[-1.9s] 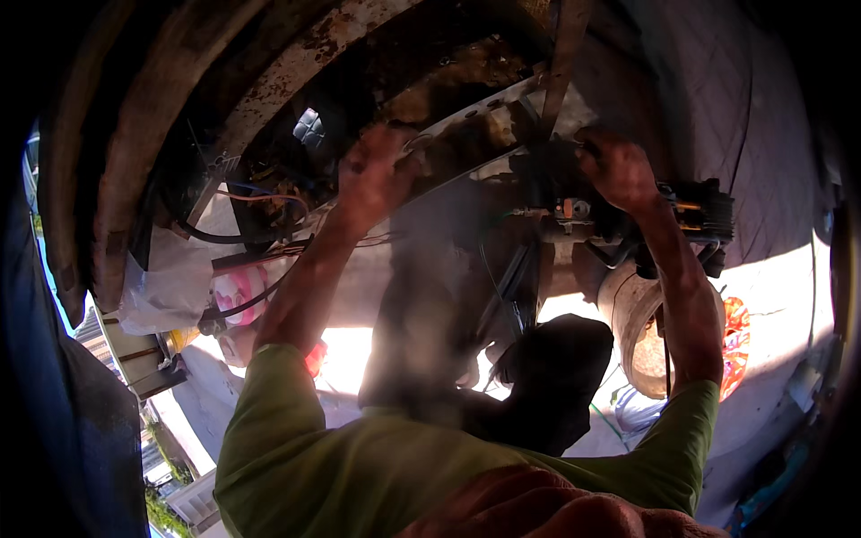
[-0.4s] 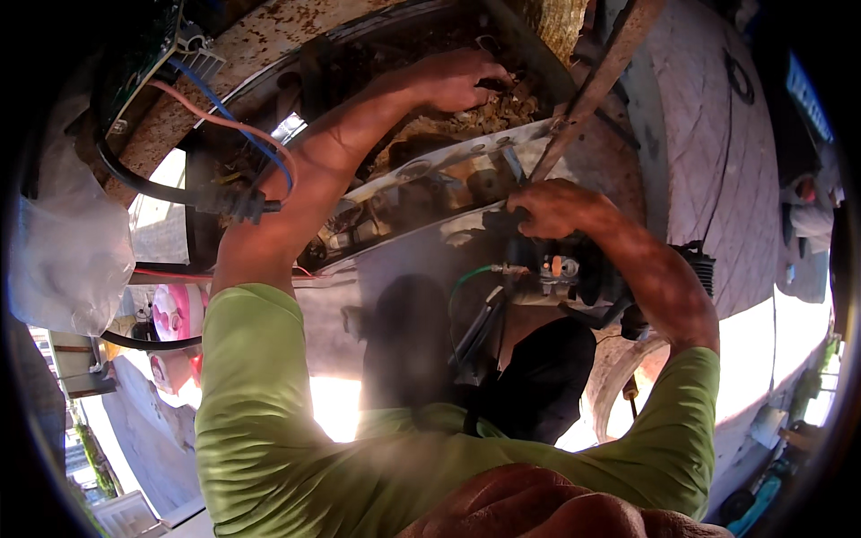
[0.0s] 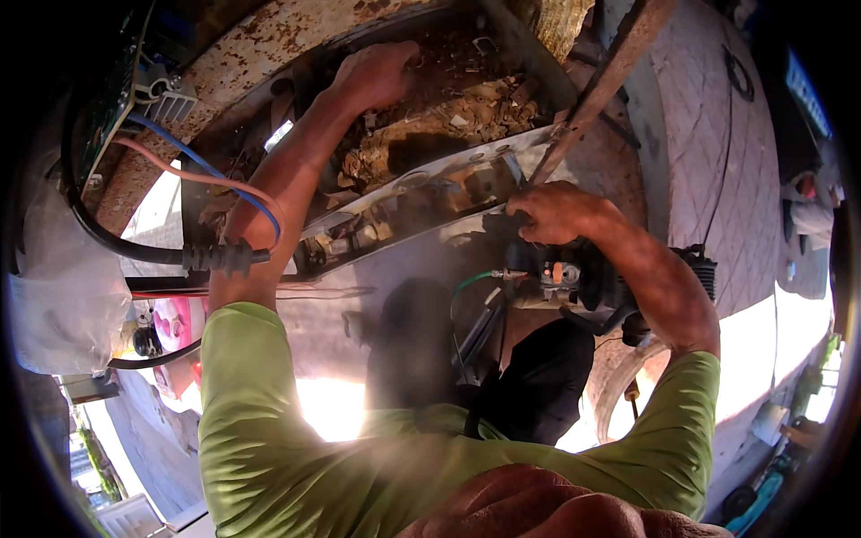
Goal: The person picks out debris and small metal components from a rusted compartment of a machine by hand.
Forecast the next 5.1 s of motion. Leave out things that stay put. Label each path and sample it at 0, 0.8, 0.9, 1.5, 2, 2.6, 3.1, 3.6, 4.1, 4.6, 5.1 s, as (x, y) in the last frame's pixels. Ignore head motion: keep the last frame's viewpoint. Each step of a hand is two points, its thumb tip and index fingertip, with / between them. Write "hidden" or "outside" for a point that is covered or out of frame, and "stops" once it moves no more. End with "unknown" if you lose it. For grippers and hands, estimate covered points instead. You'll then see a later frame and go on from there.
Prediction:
left hand: (413, 73)/(414, 58) (419, 53)/(413, 41) (439, 33)/(431, 27) (496, 40)/(491, 29) (485, 98)/(495, 80) (402, 54)/(400, 47) (493, 91)/(509, 80) (459, 53)/(463, 41) (480, 57)/(461, 50) (494, 79)/(508, 70) (490, 82)/(503, 71)
right hand: (530, 233)/(519, 213) (530, 241)/(517, 221) (529, 239)/(516, 218) (531, 245)/(516, 223) (535, 245)/(522, 226) (532, 245)/(517, 225) (534, 248)/(521, 224) (533, 247)/(523, 225) (524, 250)/(511, 223) (522, 247)/(509, 220) (498, 255)/(488, 231)

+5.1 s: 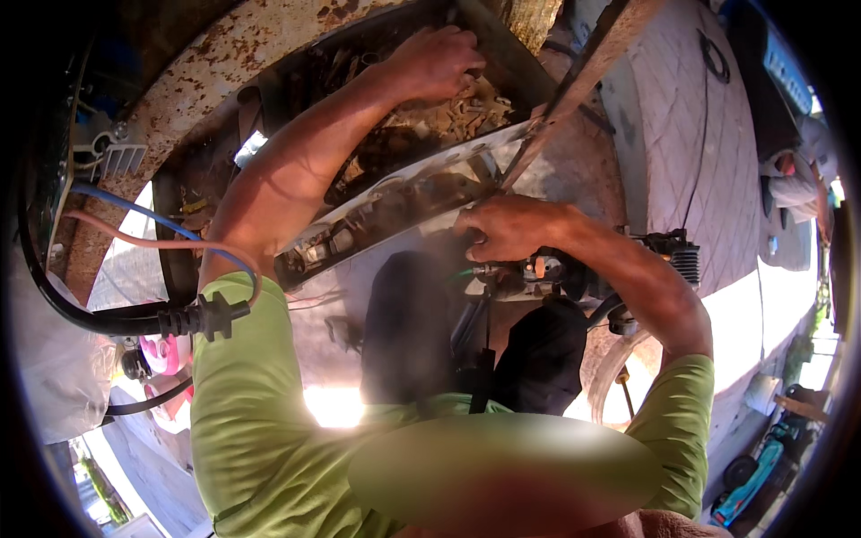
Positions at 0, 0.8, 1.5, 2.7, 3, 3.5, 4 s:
left hand: (463, 77)/(475, 66) (486, 55)/(488, 58) (488, 58)/(503, 52) (436, 34)/(435, 29) (443, 41)/(442, 33) (453, 51)/(463, 40) (446, 39)/(450, 26)
right hand: (478, 254)/(466, 230) (492, 236)/(478, 213) (479, 238)/(466, 222) (496, 232)/(486, 212) stops

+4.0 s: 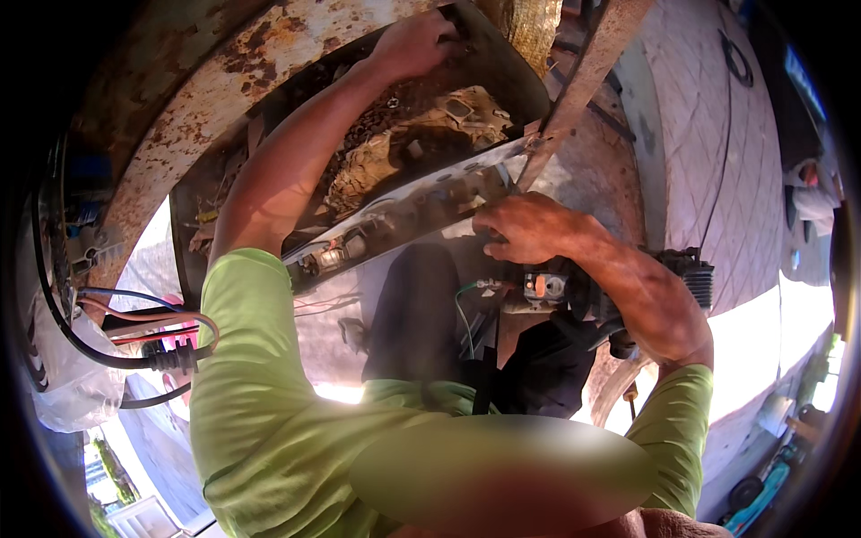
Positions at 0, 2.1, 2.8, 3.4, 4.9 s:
small metal bolt: hidden hidden hidden (500, 130) (477, 117)
left hand: (449, 47)/(454, 33) (427, 60)/(437, 53) (437, 52)/(444, 45) (487, 124)/(487, 119) (463, 117)/(457, 108)
right hand: (493, 249)/(487, 227) (495, 248)/(489, 227) (495, 251)/(491, 228) (509, 134)/(458, 166) (501, 131)/(459, 166)

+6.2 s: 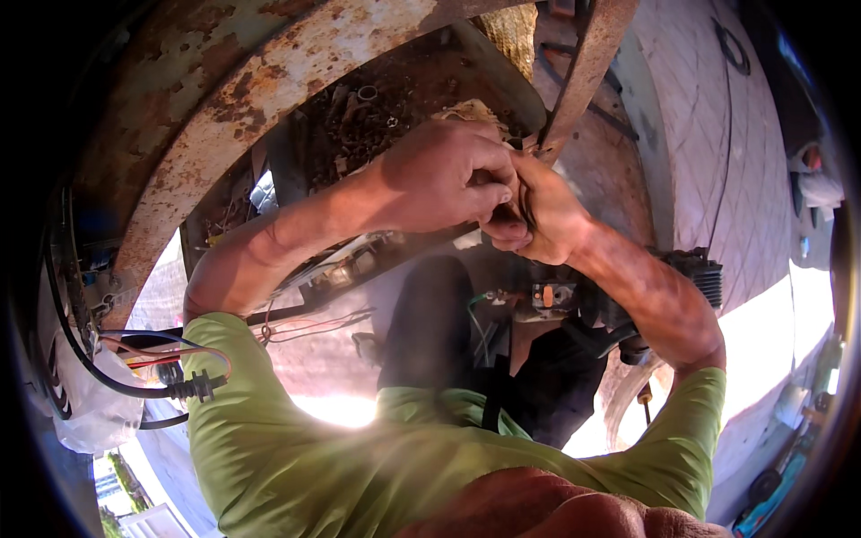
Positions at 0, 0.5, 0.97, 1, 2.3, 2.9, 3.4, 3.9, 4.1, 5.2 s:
dark metal socket tube: (504, 148) (500, 149) (508, 147) (508, 147) (512, 146) (493, 158) (510, 145) (508, 144) (510, 147) (503, 207)
small shiny metal fastener: hidden hidden hidden hidden hidden hidden (471, 108) (498, 145) hidden hidden
left hand: (497, 187)/(497, 177) (451, 47)/(447, 30) (456, 124)/(460, 107) (451, 108)/(454, 94) (474, 150)/(474, 139) (474, 88)/(469, 82) (452, 104)/(465, 97) (481, 145)/(488, 137) (435, 75)/(440, 72) (434, 66)/(425, 49)
right hand: (506, 147)/(472, 188) (500, 144)/(474, 196) (491, 150)/(471, 208) (492, 151)/(470, 208) (496, 156)/(470, 199) (483, 161)/(469, 210) (496, 146)/(468, 187) (508, 142)/(490, 165) (500, 152)/(486, 172) (492, 184)/(473, 189)

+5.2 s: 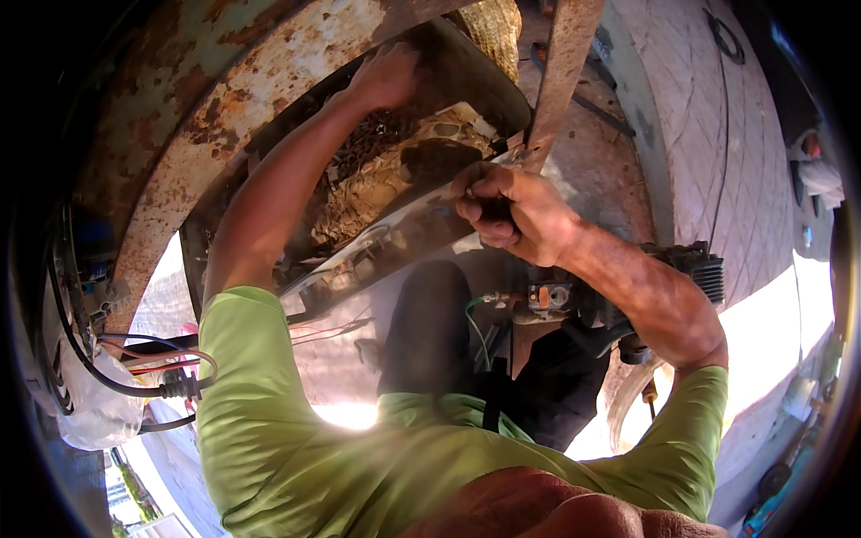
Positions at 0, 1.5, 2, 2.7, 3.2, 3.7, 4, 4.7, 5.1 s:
left hand: (425, 71)/(416, 54) (414, 42)/(415, 36) (411, 53)/(409, 42) (413, 53)/(416, 37) (416, 52)/(422, 39) (400, 63)/(404, 57) (405, 67)/(407, 61) (415, 66)/(420, 57) (408, 73)/(411, 66)
right hand: (481, 186)/(462, 191) (477, 195)/(457, 199) stops

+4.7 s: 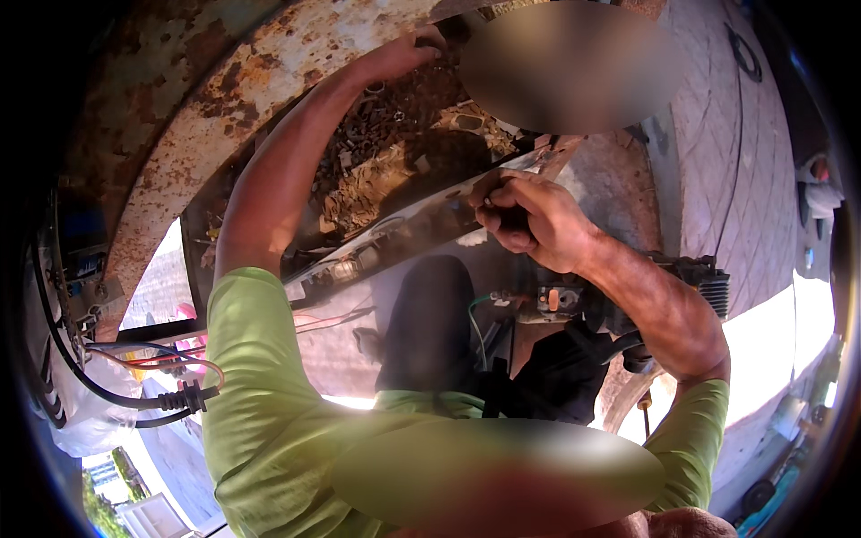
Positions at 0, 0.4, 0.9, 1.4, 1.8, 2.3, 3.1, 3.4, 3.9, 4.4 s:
left hand: (439, 54)/(444, 46) (430, 60)/(433, 54) (444, 74)/(451, 62) (470, 83)/(477, 78) (427, 49)/(429, 40) (425, 63)/(428, 58) (431, 63)/(442, 49) (438, 54)/(447, 43) (427, 57)/(435, 47) (433, 49)/(442, 40)

